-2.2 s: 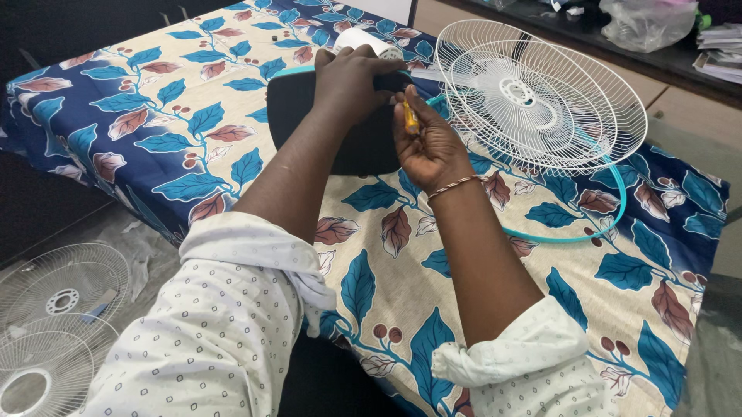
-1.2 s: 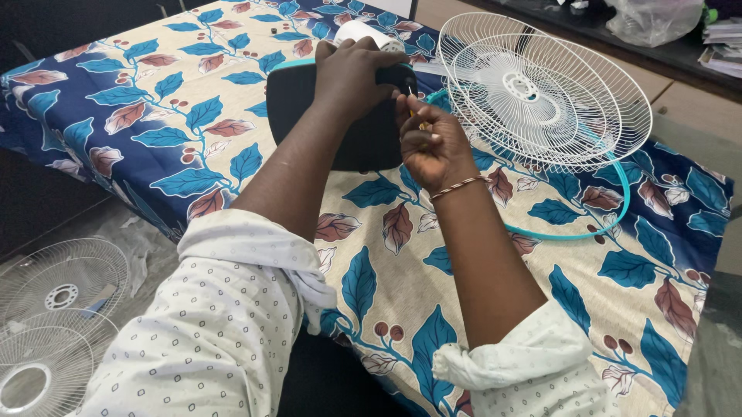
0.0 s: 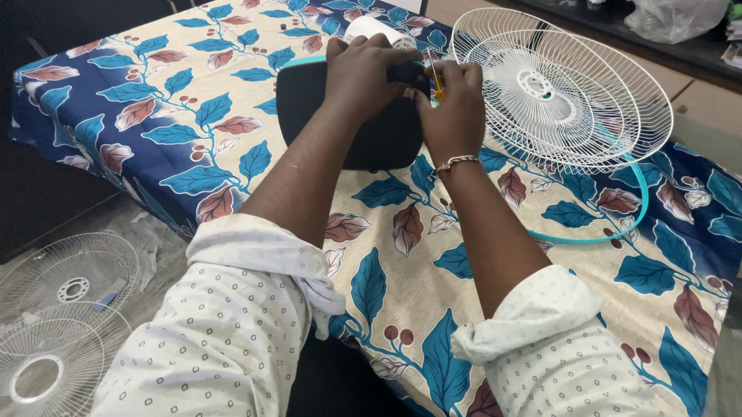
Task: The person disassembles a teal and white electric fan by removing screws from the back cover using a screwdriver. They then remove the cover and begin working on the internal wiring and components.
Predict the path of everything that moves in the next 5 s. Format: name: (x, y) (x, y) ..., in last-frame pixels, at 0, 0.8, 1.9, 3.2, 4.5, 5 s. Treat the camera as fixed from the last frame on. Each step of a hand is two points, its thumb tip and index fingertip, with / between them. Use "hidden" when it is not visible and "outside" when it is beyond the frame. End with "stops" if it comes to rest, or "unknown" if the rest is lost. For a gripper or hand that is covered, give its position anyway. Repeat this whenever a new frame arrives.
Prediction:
yellow screwdriver: (436, 79) (433, 82) (459, 136) (436, 151) (445, 155) hidden
black fan base cover: (350, 116) (350, 116) (353, 116) (357, 110) (361, 120) (367, 147)
teal and white fan body: (347, 63) (346, 63) (349, 64) (356, 56) (361, 63) (362, 76)
left hand: (408, 94)/(414, 54) (408, 93)/(415, 55) (409, 94)/(416, 56) (297, 118)/(284, 118) (314, 122)/(281, 116) (285, 117)/(282, 119)
right hand: (412, 94)/(432, 72) (413, 90)/(427, 83) (445, 140)/(447, 135) (418, 150)/(430, 131) (413, 156)/(431, 144) (416, 144)/(419, 152)

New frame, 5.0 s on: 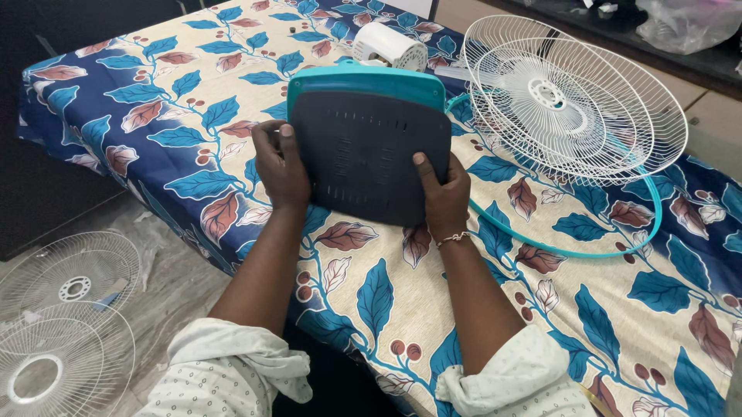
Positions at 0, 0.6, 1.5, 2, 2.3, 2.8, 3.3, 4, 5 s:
yellow screwdriver: hidden hidden hidden (539, 147) (443, 134) (332, 120) (339, 157) (358, 149) (353, 139)
black fan base cover: (369, 158) (421, 143) (470, 138) (447, 168) stops
teal and white fan body: (365, 83) (322, 115) (333, 120) (332, 123) (330, 121) (316, 135) (327, 130) stops
left hand: (285, 125)/(283, 127) (297, 129)/(297, 148) (260, 127)/(266, 135) (261, 129)/(265, 131) (271, 130)/(248, 121) (340, 129)/(327, 105) (344, 169)/(340, 134) (354, 169)/(355, 140) (346, 151)/(347, 143)
right hand: (419, 155)/(422, 162) (506, 140)/(482, 132) (517, 151)/(518, 149) (530, 151)/(557, 130) (437, 127)/(465, 113) (331, 97)/(355, 89) (390, 92)/(368, 72) (394, 98)/(368, 71) (394, 97)/(367, 70)

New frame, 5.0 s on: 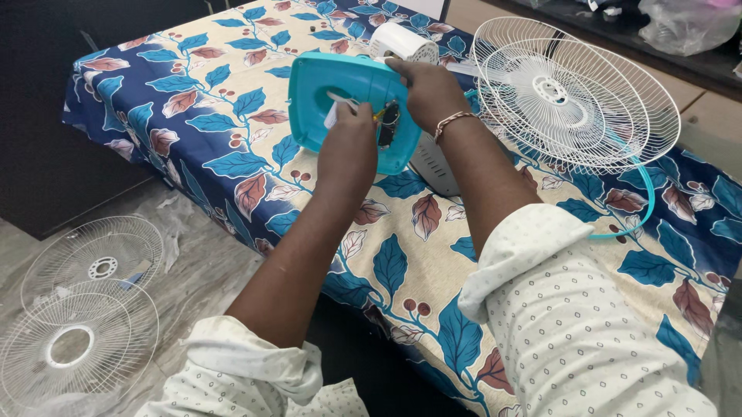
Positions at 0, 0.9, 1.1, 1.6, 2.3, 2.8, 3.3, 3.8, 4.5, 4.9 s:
left hand: (369, 128)/(370, 121) (381, 124)/(377, 121) (382, 125)/(376, 127) (388, 123)/(377, 126) (381, 128)/(367, 120) (384, 115)/(367, 119) (382, 122)/(368, 119) (374, 113)/(364, 105) (379, 121)/(367, 129) (375, 120)/(360, 117)

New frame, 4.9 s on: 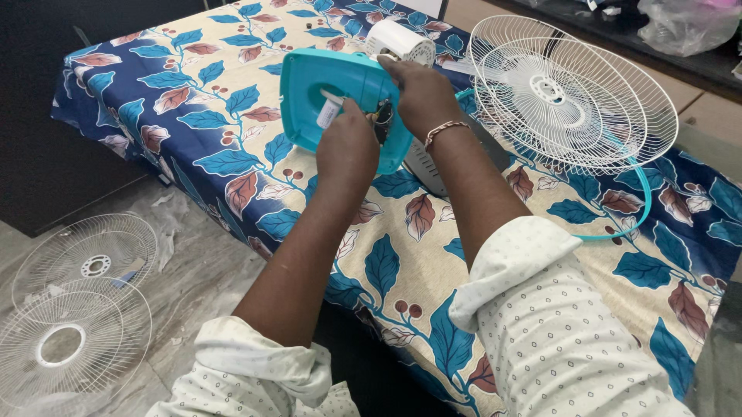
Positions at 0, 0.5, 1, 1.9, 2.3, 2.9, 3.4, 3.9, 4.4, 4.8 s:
yellow screwdriver: (373, 117) (372, 119) (376, 117) (357, 54) (344, 81) (355, 66) (366, 84) (375, 87) stops
teal and white fan body: (345, 110) (344, 109) (343, 110) (343, 98) (328, 89) stops
left hand: (370, 118)/(355, 115) (369, 131)/(359, 129) (378, 134)/(356, 108) (351, 67)/(345, 58) (356, 78)/(341, 64) (358, 74)/(340, 63) (357, 85)/(341, 24) (364, 74)/(343, 25) stops
right hand: (406, 81)/(382, 53) (405, 81)/(380, 52) (401, 81)/(379, 54) (385, 55)/(366, 37) (376, 56)/(364, 19) (345, 85)/(359, 73) (367, 91)/(371, 85) (378, 92)/(378, 80) stops

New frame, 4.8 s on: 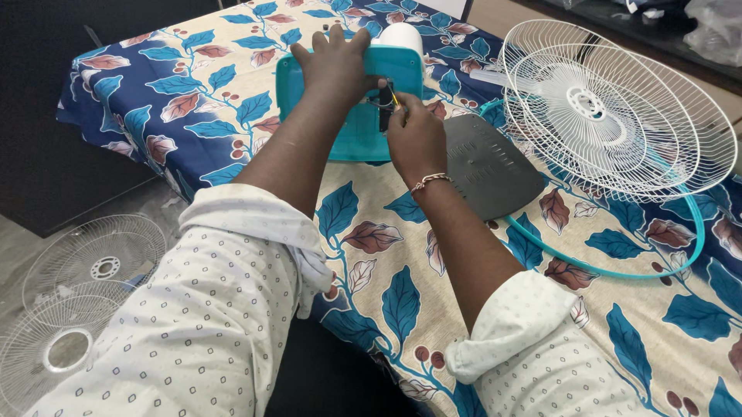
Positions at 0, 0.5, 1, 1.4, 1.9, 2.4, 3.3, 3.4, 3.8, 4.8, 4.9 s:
yellow screwdriver: (397, 102) (396, 99) (396, 99) (403, 110) (404, 110) (397, 102) (407, 115) (412, 114) (399, 104) stops
right hand: (399, 107)/(397, 94) (392, 105)/(399, 93) (397, 99)/(396, 112) (403, 104)/(391, 98) (406, 104)/(384, 103) (397, 87)/(389, 84) (409, 103)/(391, 94) (406, 91)/(393, 91) (400, 86)/(389, 88) (401, 82)/(395, 82) (401, 80)/(395, 81)

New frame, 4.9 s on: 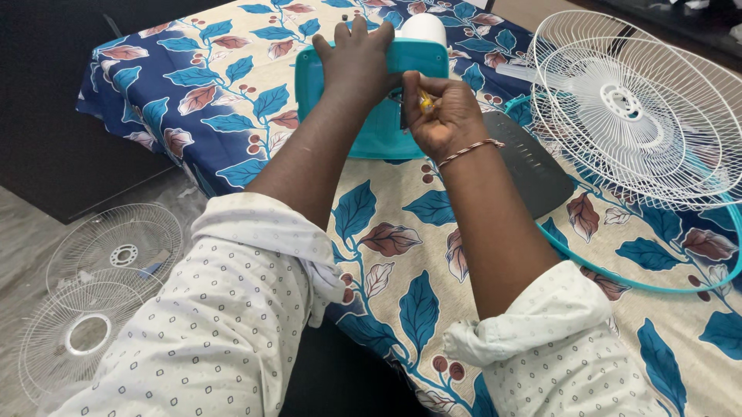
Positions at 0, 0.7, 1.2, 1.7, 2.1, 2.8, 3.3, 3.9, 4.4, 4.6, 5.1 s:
yellow screwdriver: (425, 102) (421, 113) (426, 85) (425, 78) (417, 78) (404, 154) (418, 148) (434, 135) (416, 135) (410, 138) (411, 141)
left hand: (403, 80)/(388, 29) (405, 81)/(388, 28) (406, 82)/(387, 27) (401, 81)/(386, 31) (397, 81)/(387, 31) (397, 77)/(387, 25) (397, 75)/(386, 23) (403, 123)/(403, 103) (392, 132)/(391, 113) (392, 136)/(392, 109) (392, 134)/(389, 102)
right hand: (422, 75)/(417, 76) (411, 80)/(410, 79) (407, 86)/(415, 89) (405, 78)/(421, 78) (407, 79)/(419, 78) (392, 159)/(396, 152) (409, 152)/(406, 149) (427, 142)/(424, 124) (416, 144)/(415, 129) (412, 149)/(408, 134) (415, 147)/(410, 133)

